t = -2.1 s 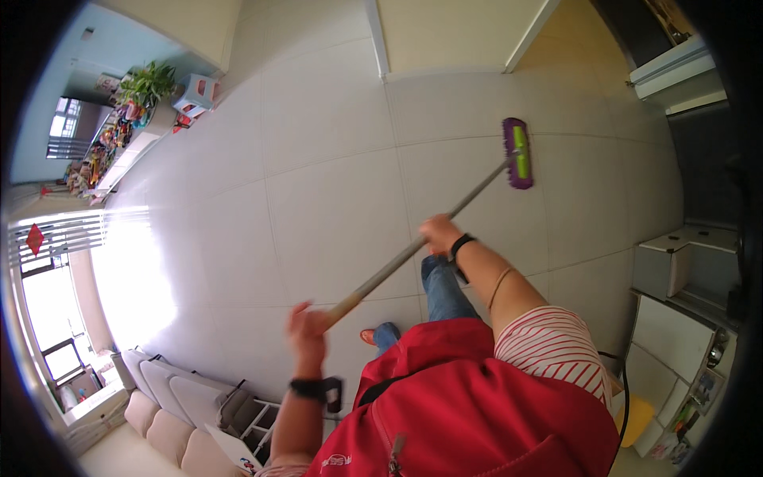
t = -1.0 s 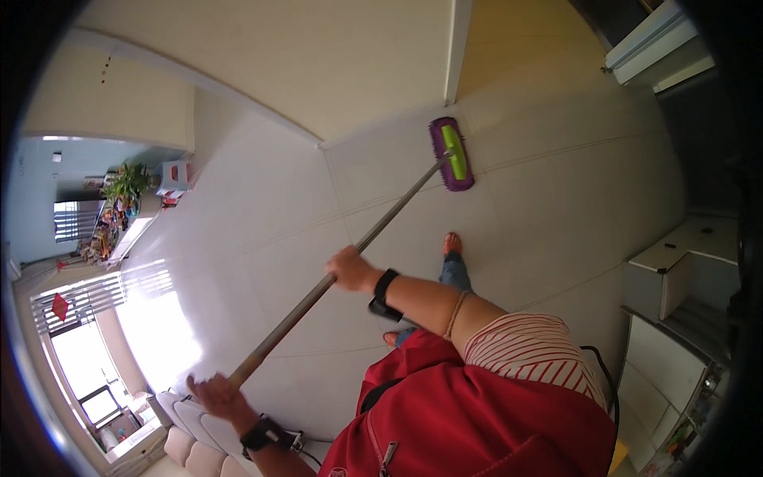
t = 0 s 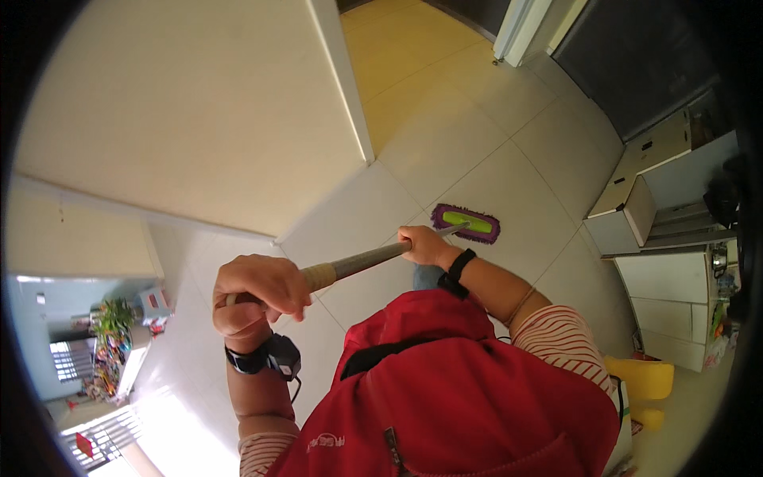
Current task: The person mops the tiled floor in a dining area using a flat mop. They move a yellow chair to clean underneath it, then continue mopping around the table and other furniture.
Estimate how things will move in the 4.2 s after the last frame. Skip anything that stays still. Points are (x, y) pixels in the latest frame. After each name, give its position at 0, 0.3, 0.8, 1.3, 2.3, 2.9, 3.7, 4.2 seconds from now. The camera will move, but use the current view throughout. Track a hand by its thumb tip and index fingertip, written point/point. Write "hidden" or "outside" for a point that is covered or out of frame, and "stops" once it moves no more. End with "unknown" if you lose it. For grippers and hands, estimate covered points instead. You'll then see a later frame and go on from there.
purple and green flat mop: (399, 248) (406, 151) (389, 43) (445, 130) (475, 87) (599, 224) (622, 213) (652, 251)
left hand: (263, 311)/(279, 313) (269, 136)/(273, 152) (314, 27)/(321, 30) (345, 67)/(360, 67) outside (599, 145)/(605, 153) (613, 133)/(606, 130) (666, 188)/(660, 185)
right hand: (401, 252)/(404, 245) (393, 183)/(398, 179) (373, 76)/(375, 75) (443, 167)/(447, 166) (429, 107)/(433, 108) (570, 222)/(574, 225) (596, 196)/(595, 197) (633, 235)/(633, 234)

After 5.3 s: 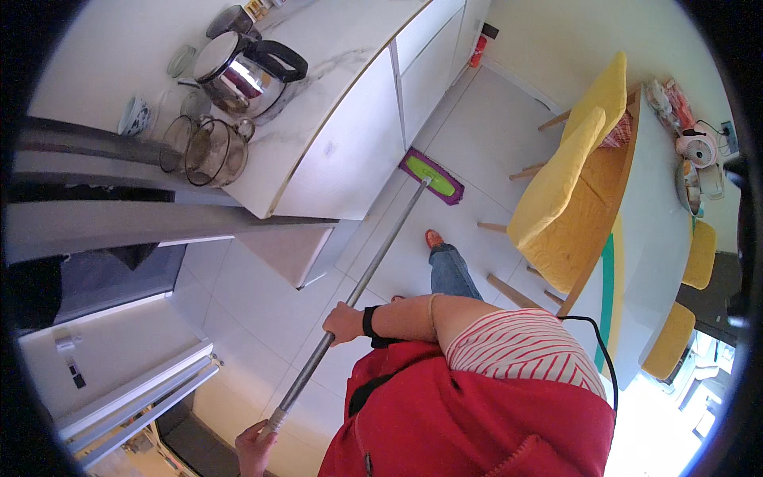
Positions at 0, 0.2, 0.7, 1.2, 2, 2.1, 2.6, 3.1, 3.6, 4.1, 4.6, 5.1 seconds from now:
purple and green flat mop: (364, 281) (372, 247) (445, 130) (451, 137) (337, 322) (348, 296) (372, 301) (322, 435) (320, 377) (286, 408) (272, 410) (316, 385)
left hand: (274, 430)/(269, 420) (276, 394)/(269, 380) (387, 190)/(375, 183) (391, 206)/(382, 199) (256, 451)/(253, 446) (265, 417)/(263, 410) (311, 399)/(305, 389) outside (281, 451)/(270, 448) outside (225, 476)/outside (294, 453)/(288, 453)
right hand: (336, 346)/(337, 331) (342, 303)/(348, 291) (439, 154)/(434, 152) (445, 163)/(441, 159) (319, 370)/(317, 361) (336, 328)/(335, 324) (376, 305)/(374, 303) (322, 465)/(322, 462) (329, 353)/(334, 352) (291, 409)/(291, 407) (277, 415)/(278, 410) (332, 366)/(332, 363)

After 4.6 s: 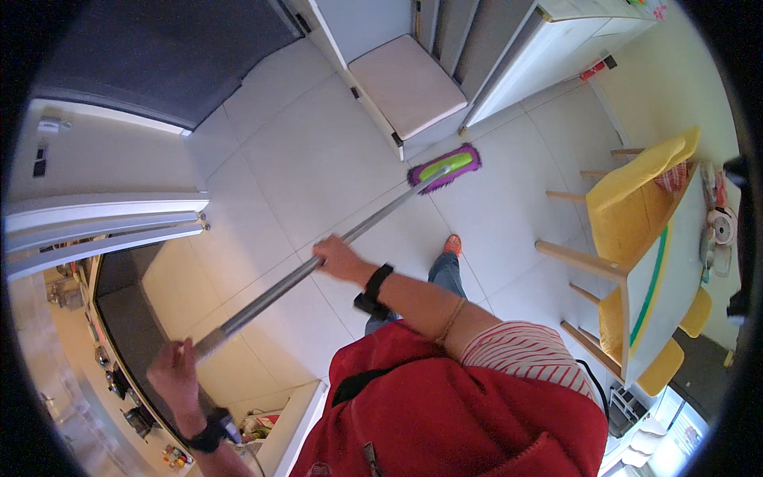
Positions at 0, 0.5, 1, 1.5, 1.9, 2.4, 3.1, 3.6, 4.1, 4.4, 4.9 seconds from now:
purple and green flat mop: (334, 247) (404, 238) (288, 301) (488, 152) (562, 117) (560, 152) (564, 299) (577, 335) (586, 323) (597, 322) (598, 316)
yellow chair: (619, 215) (619, 215) (619, 215) (619, 215) (619, 215) (619, 215) (619, 215) (623, 174) (618, 172) (603, 131) (604, 114)
left hand: (186, 343)/(180, 351) (327, 333)/(312, 333) (163, 408)/(166, 418) (399, 204)/(388, 196) (546, 31)/(551, 18) outside (588, 132)/(589, 126) (667, 145)/(674, 159) (651, 131)/(651, 134) (615, 62)/(615, 66) (658, 96)/(663, 106)
right hand: (314, 269)/(320, 262) (405, 237)/(406, 234) (273, 332)/(276, 323) (462, 165)/(463, 159) (510, 118)/(511, 118) (509, 172)/(515, 180) (564, 292)/(563, 299) (587, 329)/(579, 329) (595, 322)/(586, 319) (606, 319)/(596, 321) (605, 313)/(597, 314)

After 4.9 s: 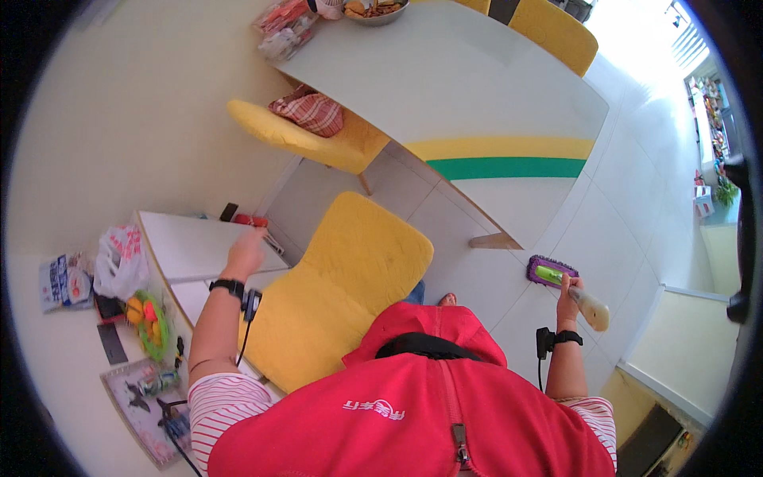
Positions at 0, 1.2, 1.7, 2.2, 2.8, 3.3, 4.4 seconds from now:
purple and green flat mop: (570, 290) (549, 280) (545, 289) (541, 283) (513, 269) (417, 278) (304, 153)
yellow chair: (316, 138) (280, 168) (251, 213) stops
red plaid cloth bag: (309, 112) (274, 144) (244, 192) stops
left hand: (258, 250)/(262, 232) (228, 209)/(229, 205) (169, 254)/(169, 250) (250, 247)/(250, 237) (315, 258)/(315, 240) (125, 268)/(174, 251) (240, 192)/(236, 198)
right hand: (566, 277)/(567, 287) (539, 275)/(545, 280) (533, 281)/(539, 285) (529, 270)/(536, 280) (503, 278)/(510, 276) (402, 272)/(407, 268) (303, 168)/(308, 163)

